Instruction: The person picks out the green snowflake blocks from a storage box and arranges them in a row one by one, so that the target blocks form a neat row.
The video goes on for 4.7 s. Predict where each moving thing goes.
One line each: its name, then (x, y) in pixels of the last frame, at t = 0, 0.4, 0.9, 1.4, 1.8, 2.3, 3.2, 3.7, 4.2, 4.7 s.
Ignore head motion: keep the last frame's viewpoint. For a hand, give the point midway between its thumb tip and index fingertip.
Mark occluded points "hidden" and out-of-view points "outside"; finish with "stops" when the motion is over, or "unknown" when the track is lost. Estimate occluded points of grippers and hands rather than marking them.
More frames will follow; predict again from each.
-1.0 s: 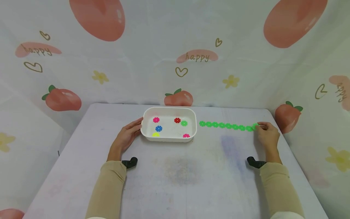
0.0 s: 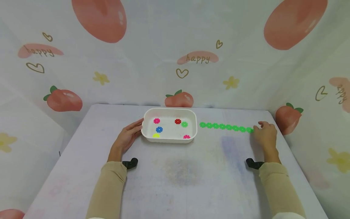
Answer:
green snowflake block: (184, 124) (184, 124) (184, 124) (184, 124) (184, 124) (184, 124) hidden hidden hidden (172, 126)
right hand: (258, 125) (246, 117) (229, 112) (214, 112) (204, 114) (188, 119) (169, 123) (167, 123) (164, 122) (164, 124)

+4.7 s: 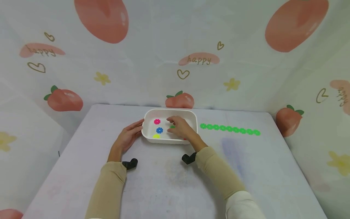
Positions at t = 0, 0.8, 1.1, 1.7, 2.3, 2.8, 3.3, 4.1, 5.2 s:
green snowflake block: (173, 127) (172, 128) (172, 129) (172, 120) (182, 115) (194, 115) (207, 114) (233, 117) (261, 125)
right hand: (165, 125) (167, 130) (167, 131) (168, 120) (179, 114) (191, 113) (206, 112) (233, 115) (262, 124)

